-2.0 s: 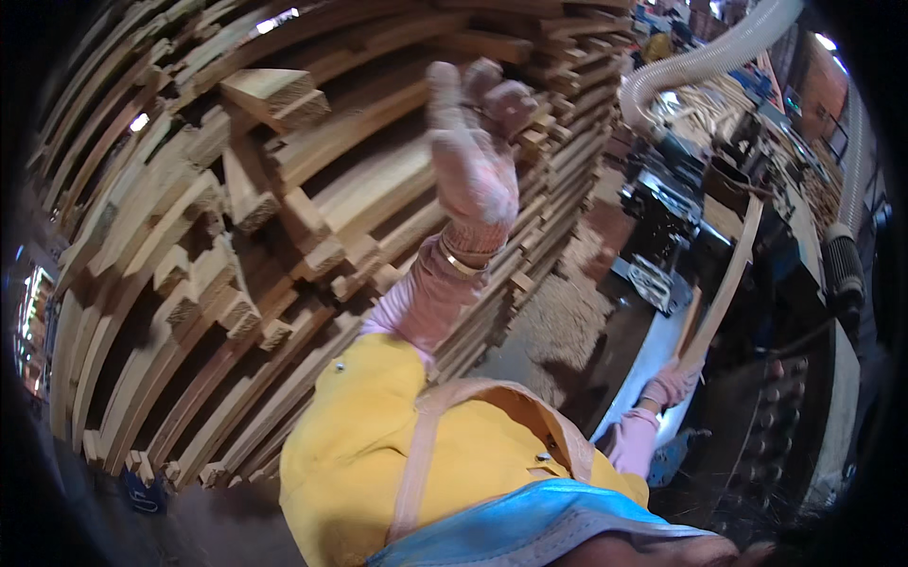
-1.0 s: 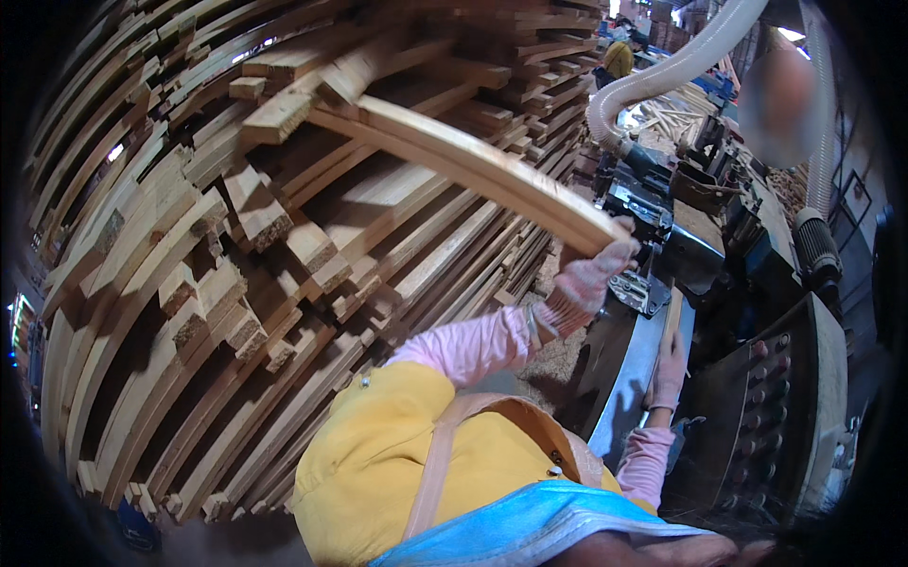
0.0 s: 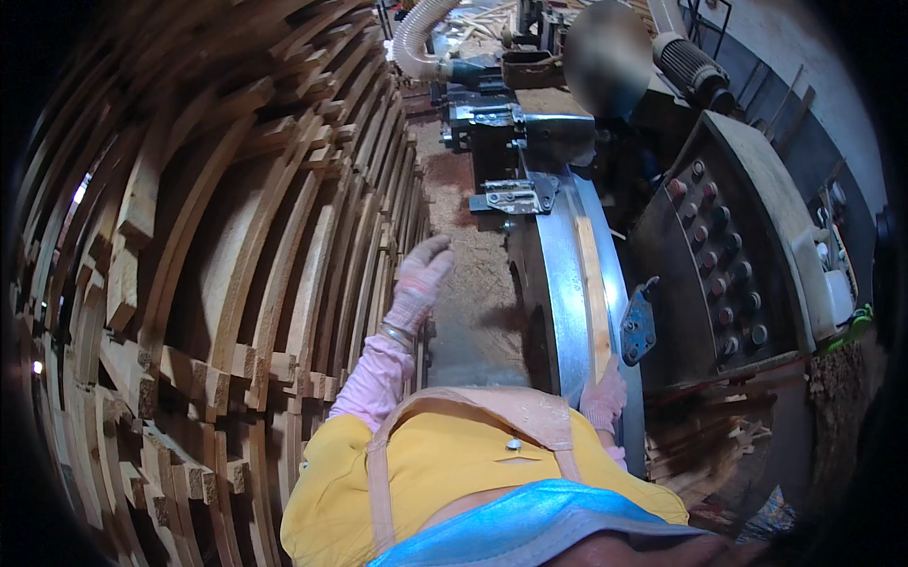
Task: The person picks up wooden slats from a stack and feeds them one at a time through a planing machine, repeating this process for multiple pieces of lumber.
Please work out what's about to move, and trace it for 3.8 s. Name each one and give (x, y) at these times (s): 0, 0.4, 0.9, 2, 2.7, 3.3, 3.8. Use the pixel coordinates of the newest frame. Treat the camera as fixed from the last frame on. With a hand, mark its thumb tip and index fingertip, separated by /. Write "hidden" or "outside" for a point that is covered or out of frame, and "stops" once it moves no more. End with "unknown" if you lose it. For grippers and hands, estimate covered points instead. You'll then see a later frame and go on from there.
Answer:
wooden slat: (590, 298) (559, 195) (559, 195) hidden hidden hidden hidden
wooden slat: (596, 295) (579, 169) (586, 268) hidden hidden hidden hidden
wooden slat: hidden hidden (153, 180) (405, 98) (583, 272) (560, 184) hidden
wooden slat: hidden hidden (119, 227) (385, 130) (468, 196) (518, 188) (574, 230)
left hand: (449, 254)/(445, 238) (207, 271)/(250, 192) (128, 257)/(183, 159) (458, 203)/(456, 196) (479, 283)/(476, 267) (551, 299)/(549, 284) (494, 251)/(492, 238)
right hand: (590, 375)/(618, 350) (578, 244)/(599, 228) (594, 338)/(602, 322) (498, 191)/(495, 148) (583, 339)/(592, 330) (541, 328)/(563, 299) (585, 297)/(589, 291)

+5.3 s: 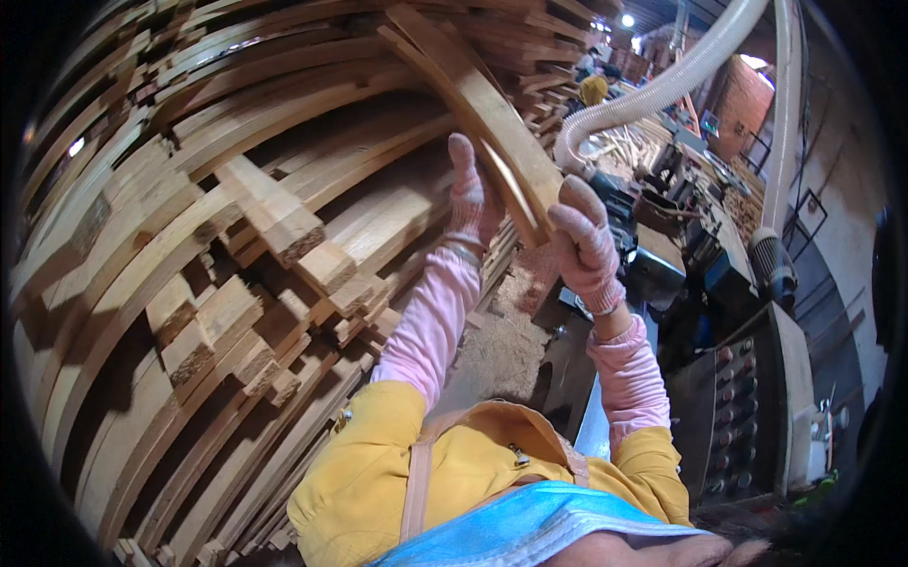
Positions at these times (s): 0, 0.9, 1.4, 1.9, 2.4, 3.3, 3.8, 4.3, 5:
wooden slat: (482, 106) (619, 304) (635, 350) (642, 327) hidden hidden hidden hidden hidden
wooden slat: (494, 125) (625, 325) (580, 347) (605, 372) (621, 382) hidden hidden hidden hidden
wooden slat: (480, 139) (604, 306) (576, 309) (612, 329) (565, 324) (624, 418) (643, 313) (643, 313) hidden
wooden slat: (471, 135) (577, 329) (546, 338) (582, 354) (561, 342) (612, 426) (656, 307) (613, 403) (634, 330)
left hand: (443, 145)/(505, 134) (581, 353)/(586, 363) (550, 353)/(551, 362) (585, 390)/(586, 383) (559, 371)/(559, 350) (566, 405)/(570, 393) (551, 369)/(551, 354) (553, 368)/(550, 353) (455, 125)/(440, 105)
right hand: (549, 226)/(550, 206) (575, 421)/(602, 403) (610, 408)/(619, 402) (594, 382)/(600, 380) (598, 441)/(608, 425) (570, 477)/(590, 475) (633, 371)/(643, 365) (585, 477)/(602, 469) (612, 350)/(618, 345)

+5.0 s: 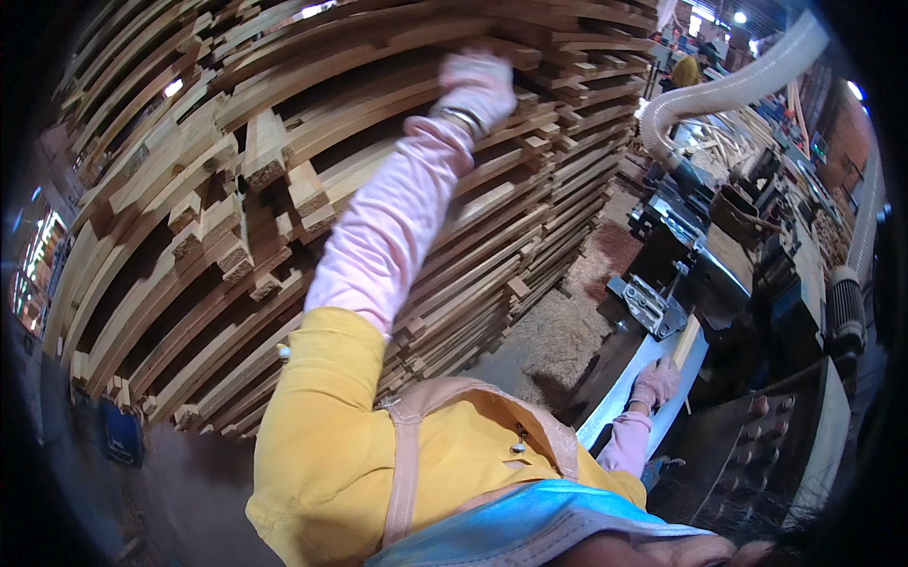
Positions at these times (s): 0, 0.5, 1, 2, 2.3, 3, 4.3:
wooden slat: (418, 135) (440, 128) (643, 308) (654, 392) (664, 373) (696, 335) hidden
wooden slat: hidden hidden hidden (444, 27) (446, 29) (654, 296) (660, 380)
left hand: (493, 82)/(482, 63) (518, 114)/(519, 102) (613, 367)/(634, 364) (415, 31)/(419, 17) (423, 36)/(427, 18) (633, 346)/(645, 349) (413, 20)/(424, 8)
right hand: (653, 361)/(662, 358) (644, 318)/(667, 307) (585, 429)/(627, 413) (590, 463)/(606, 460) (621, 429)/(634, 424) (584, 424)/(623, 410) (612, 441)/(634, 436)

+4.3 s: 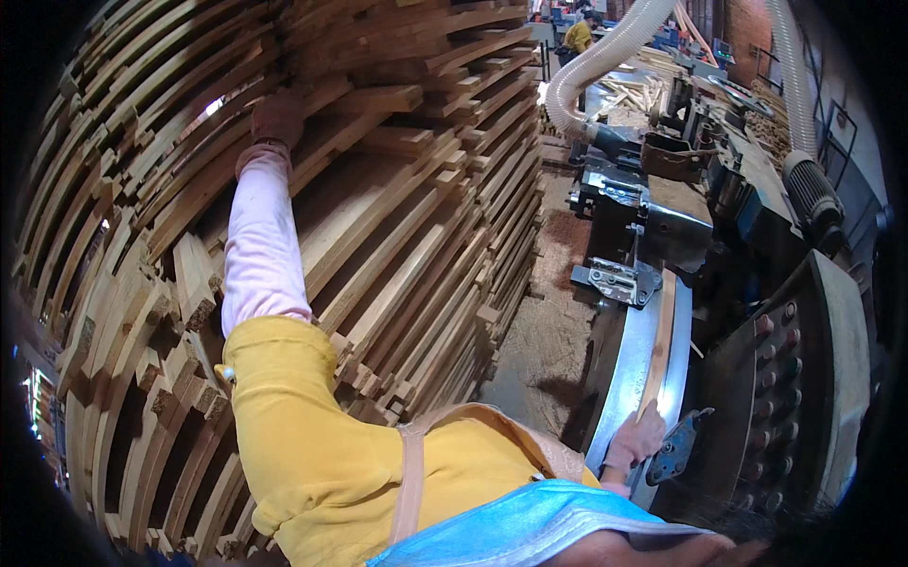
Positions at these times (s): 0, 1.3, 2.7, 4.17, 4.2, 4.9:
wooden slat: (309, 102) (652, 401) (686, 288) hidden hidden hidden
wooden slat: hidden (571, 235) (657, 389) (674, 306) (674, 306) hidden
wooden slat: hidden hidden hidden (416, 140) (436, 145) (652, 394)
wooden slat: hidden hidden hidden (427, 128) (448, 132) (641, 409)
left hand: (294, 99)/(301, 83) (587, 164)/(581, 162) (611, 303)/(612, 280) (396, 154)/(396, 141) (423, 166)/(424, 152) (600, 303)/(626, 282)
right hand: (637, 419)/(656, 405) (608, 479)/(627, 467) (610, 471)/(633, 460) (630, 277)/(655, 255) (629, 274)/(658, 249) (619, 469)/(644, 456)

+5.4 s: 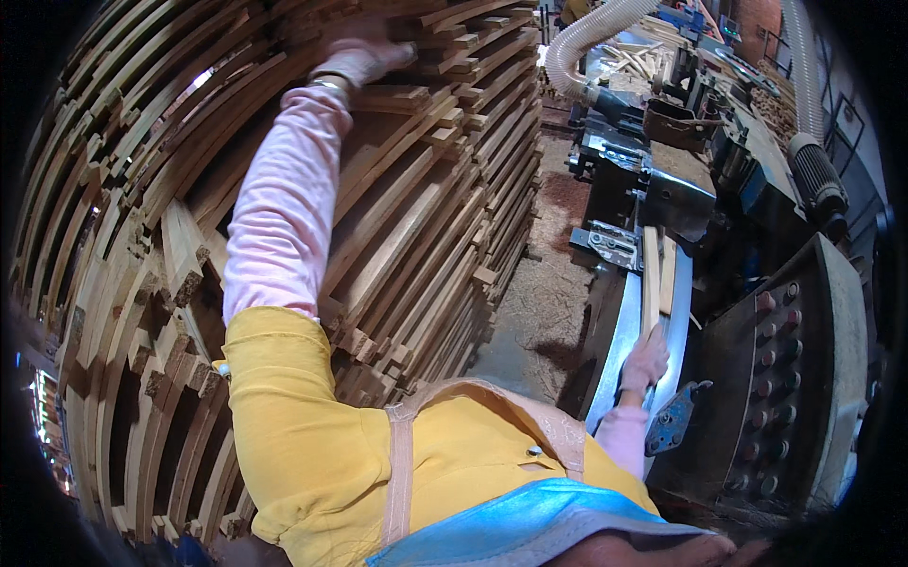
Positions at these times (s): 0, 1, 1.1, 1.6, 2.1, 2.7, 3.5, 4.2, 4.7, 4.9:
wooden slat: (651, 283) (674, 256) (674, 256) hidden hidden hidden hidden hidden hidden hidden
wooden slat: hidden (341, 69) (398, 93) (634, 331) (670, 264) hidden hidden hidden hidden hidden
wooden slat: hidden (344, 56) (406, 78) (639, 330) (695, 226) (659, 329) (684, 262) hidden hidden hidden
wooden slat: hidden hidden hidden hidden hidden hidden (589, 113) (658, 316) (672, 240) (672, 240)
wooden slat: hidden hidden hidden hidden hidden hidden (445, 87) (553, 180) (589, 200) (637, 295)
wooden slat: hidden hidden hidden hidden hidden hidden (520, 109) (564, 178) (600, 200) (643, 319)
left hand: (415, 46)/(397, 13) (337, 73)/(335, 65) (398, 94)/(406, 76) (606, 205)/(630, 184) (332, 22)/(312, 6) (268, 71)/(266, 50) outside (580, 118)/(575, 118) (613, 152)/(608, 155) (650, 269)/(640, 255)
right hand: (645, 337)/(658, 328) (644, 251)/(659, 238) (625, 229)/(647, 206) (600, 417)/(628, 396) (669, 296)/(682, 293) (636, 398)/(648, 390) (618, 246)/(646, 216) (635, 392)/(643, 384) (580, 329)/(619, 301) (594, 422)/(635, 412)

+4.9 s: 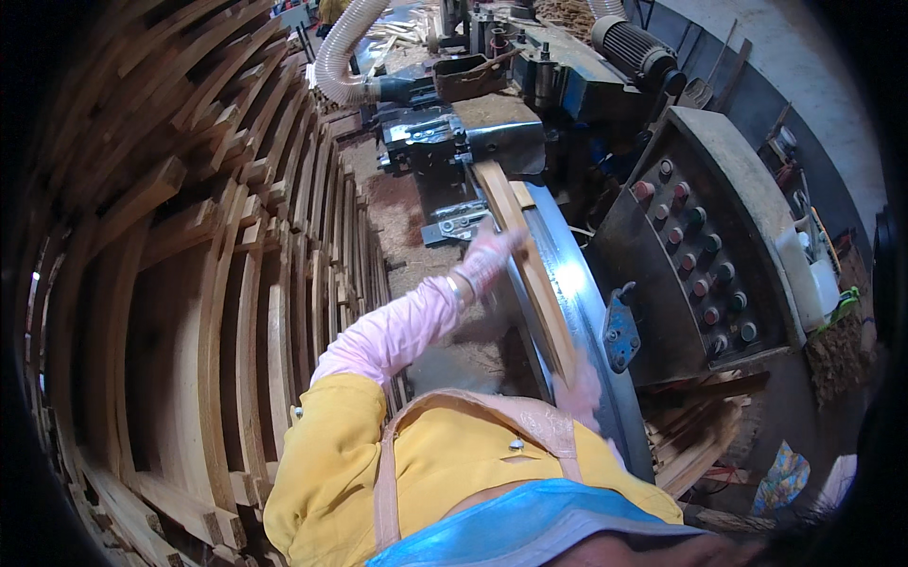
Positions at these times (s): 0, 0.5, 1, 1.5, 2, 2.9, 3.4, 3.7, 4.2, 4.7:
wooden slat: (522, 274) (526, 230) hidden hidden hidden hidden hidden hidden hidden hidden
wooden slat: (532, 269) (542, 186) (551, 275) (533, 224) (524, 208) hidden hidden hidden hidden hidden
wooden slat: hidden hidden (129, 273) (147, 249) (249, 230) (525, 209) hidden hidden hidden hidden
wooden slat: hidden hidden (126, 258) (147, 234) (277, 217) (529, 165) (548, 280) (532, 228) hidden hidden
wooden slat: hidden hidden hidden hidden hidden hidden (175, 178) outside (504, 115) (563, 324)
left hand: (513, 228)/(496, 219) (498, 157)/(480, 110) (147, 217)/(118, 193) (137, 271)/(132, 260) (435, 257)/(430, 252) (228, 137)/(223, 86) (208, 165)/(204, 148) (353, 51)/(339, 38) outside (486, 204)/(440, 172)
right hand: (552, 378)/(580, 347) (553, 272)/(572, 254) (570, 361)/(584, 339) (534, 263)/(543, 246) (488, 287)/(485, 223) (539, 244)/(554, 224) (571, 360)/(577, 350) (547, 274)/(550, 266) (491, 254)/(536, 201) (568, 397)/(596, 369)

